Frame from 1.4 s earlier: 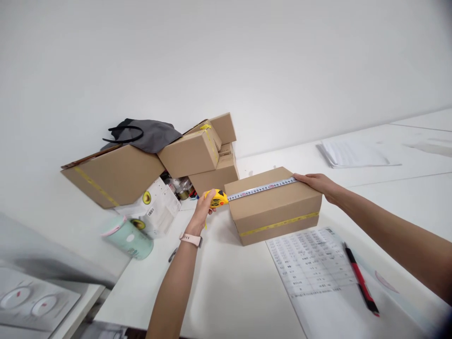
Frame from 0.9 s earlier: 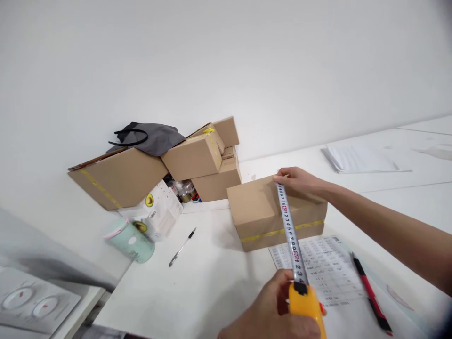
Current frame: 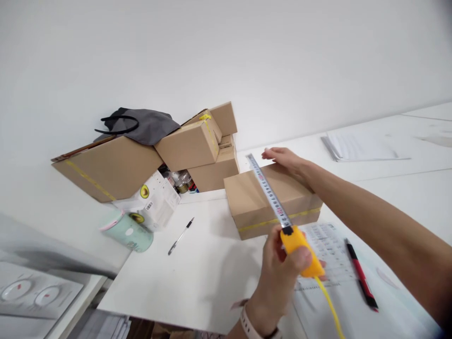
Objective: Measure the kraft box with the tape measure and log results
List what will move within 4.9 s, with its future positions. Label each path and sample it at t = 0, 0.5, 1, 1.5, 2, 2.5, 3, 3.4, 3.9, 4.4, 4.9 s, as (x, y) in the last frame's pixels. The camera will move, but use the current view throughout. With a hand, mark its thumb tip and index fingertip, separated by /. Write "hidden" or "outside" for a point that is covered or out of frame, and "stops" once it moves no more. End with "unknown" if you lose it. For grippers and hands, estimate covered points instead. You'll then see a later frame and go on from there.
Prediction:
yellow tape measure: (302, 251) (234, 231) (281, 260) (300, 282) (296, 291) (319, 336) (316, 332) outside outside outside outside
kraft box with yellow tape: (272, 200) (278, 198) (272, 191) (272, 191) (272, 197) (267, 188) stops
red and black pen: (361, 274) (361, 274) (361, 274) (361, 274) (361, 274) (361, 274) (361, 274) (365, 276) (353, 269) (328, 266) (330, 270)
left hand: (309, 251)/(294, 236) (241, 229)/(231, 216) (295, 271)/(275, 238) (319, 304)/(297, 263) (322, 329)/(297, 269) outside/(310, 297) outside/(304, 287) outside/(302, 289) outside/(328, 319) outside/(332, 322) outside/(329, 316)
right hand: (266, 152)/(268, 160) (307, 170)/(303, 170) (283, 157)/(278, 160) (278, 162)/(260, 161) (278, 166)/(268, 156) (341, 180)/(312, 171) (333, 266)/(315, 257) (341, 256)/(357, 249) (335, 257)/(336, 246) (295, 262)/(307, 273) (296, 261)/(311, 274)

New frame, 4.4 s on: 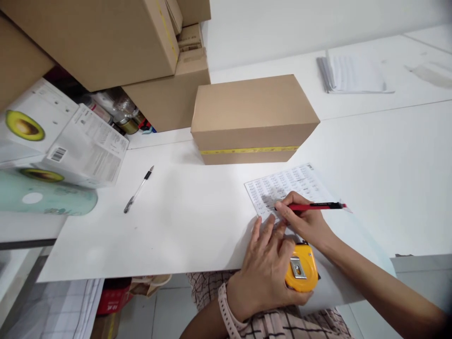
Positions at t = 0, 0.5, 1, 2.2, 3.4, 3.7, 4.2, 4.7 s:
yellow tape measure: (300, 267) (298, 266) (296, 266) (296, 265) (296, 265) (293, 263) (301, 306) (263, 269)
red and black pen: (313, 206) (313, 209) (311, 210) (314, 208) (323, 207) (332, 202) (337, 205) (337, 205)
left hand: (321, 299)/(300, 246) (318, 297)/(298, 242) (316, 300)/(298, 242) (317, 298)/(296, 240) (313, 294)/(296, 243) (309, 298)/(295, 244) outside/(301, 278) (276, 313)/(256, 230)
right hand: (276, 205)/(284, 212) (275, 203)/(287, 212) (274, 203)/(288, 214) (278, 204)/(290, 212) (285, 199)/(296, 208) (325, 200)/(314, 187) (329, 286)/(308, 278) (447, 256)/(410, 252)

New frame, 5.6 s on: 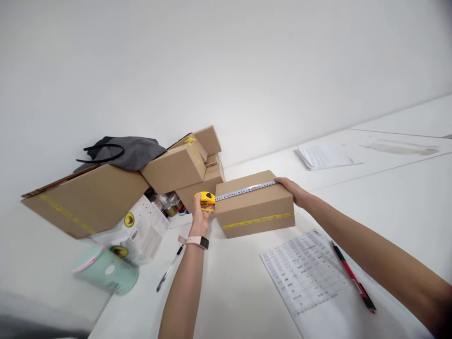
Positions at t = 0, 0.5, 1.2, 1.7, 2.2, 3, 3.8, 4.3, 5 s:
yellow tape measure: (206, 200) (208, 207) (237, 258) (281, 235) (285, 237) (263, 251) (212, 244) (208, 222) (293, 263)
left hand: (201, 193)/(205, 194) (202, 198)/(206, 201) (234, 251)/(235, 240) (268, 217)/(276, 223) (272, 214)/(281, 220) (267, 244)/(258, 231) (210, 238)/(208, 229) (209, 214)/(207, 211) (302, 257)/(288, 247)
right hand: (274, 177)/(275, 184) (274, 178)/(275, 183) (270, 172)/(274, 177) (239, 176)/(244, 180) (241, 179)/(247, 181) (256, 164)/(257, 169) (277, 185)/(277, 178) (251, 165)/(256, 174) (245, 163)/(257, 178)

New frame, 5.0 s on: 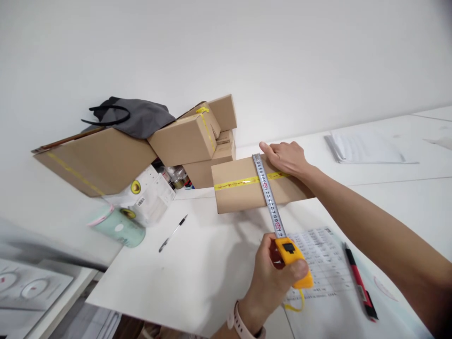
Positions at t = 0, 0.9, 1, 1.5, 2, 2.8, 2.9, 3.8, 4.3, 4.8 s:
yellow tape measure: (294, 262) (295, 263) (296, 264) outside outside (252, 276) (251, 274) (246, 273) stops
kraft box with yellow tape: (263, 183) (261, 183) (261, 183) (258, 203) (266, 200) stops
red and black pen: (359, 281) (359, 281) (359, 281) (359, 281) (359, 281) (354, 275) (361, 282) (330, 260) (337, 274) (337, 275)
left hand: (310, 263)/(292, 245) (312, 270)/(293, 245) (312, 270)/(293, 246) outside outside (253, 282)/(250, 254) (258, 283)/(255, 259) outside/(310, 295) outside/(310, 295) unknown
right hand: (261, 143)/(273, 162) (256, 154)/(268, 160) (255, 153)/(269, 160) (272, 178)/(281, 180) (371, 232)/(335, 225) (342, 264)/(338, 263) (351, 266)/(344, 263) (293, 260)/(298, 264) (297, 264)/(309, 276) (297, 264)/(309, 276)

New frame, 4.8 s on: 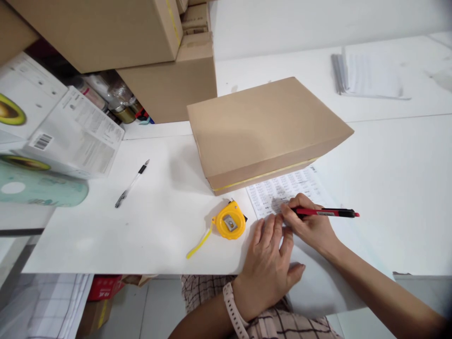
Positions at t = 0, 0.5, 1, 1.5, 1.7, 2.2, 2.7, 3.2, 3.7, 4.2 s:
yellow tape measure: (230, 221) (230, 221) (230, 221) (230, 221) (230, 221) (230, 221) (230, 221) (277, 265) (202, 202) (153, 138)
red and black pen: (322, 212) (322, 210) (324, 210) (325, 210) (325, 209) (327, 207) (347, 216) (362, 234) stops
right hand: (282, 205)/(291, 214) (282, 205)/(292, 214) (282, 204)/(292, 213) (283, 204)/(294, 213) (283, 204)/(294, 213) (284, 204)/(295, 213) (333, 203)/(322, 191) (327, 243)/(300, 228) (442, 92)/(432, 95) (309, 92)/(307, 88)

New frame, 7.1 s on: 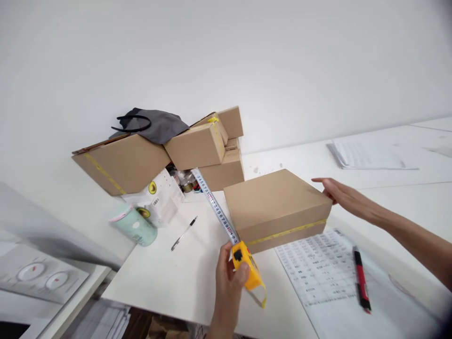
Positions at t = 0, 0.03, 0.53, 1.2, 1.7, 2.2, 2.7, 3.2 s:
yellow tape measure: (246, 265) (246, 264) (238, 218) (306, 274) (316, 286) (317, 315) outside outside
kraft box with yellow tape: (277, 210) (277, 209) (284, 192) (279, 190) (279, 194) (277, 197) (267, 199) (268, 198)
left hand: (246, 261)/(239, 245) (244, 257)/(240, 245) (241, 211)/(234, 204) (314, 280)/(304, 261) (331, 300)/(309, 266) outside/(301, 284) outside/(309, 322) outside/(299, 301)
right hand: (322, 185)/(309, 184) (322, 185)/(309, 184) (296, 157)/(297, 166) (293, 164)/(272, 159) (290, 165)/(270, 166) (283, 175)/(279, 165) (320, 195)/(299, 197) (337, 287)/(320, 280)

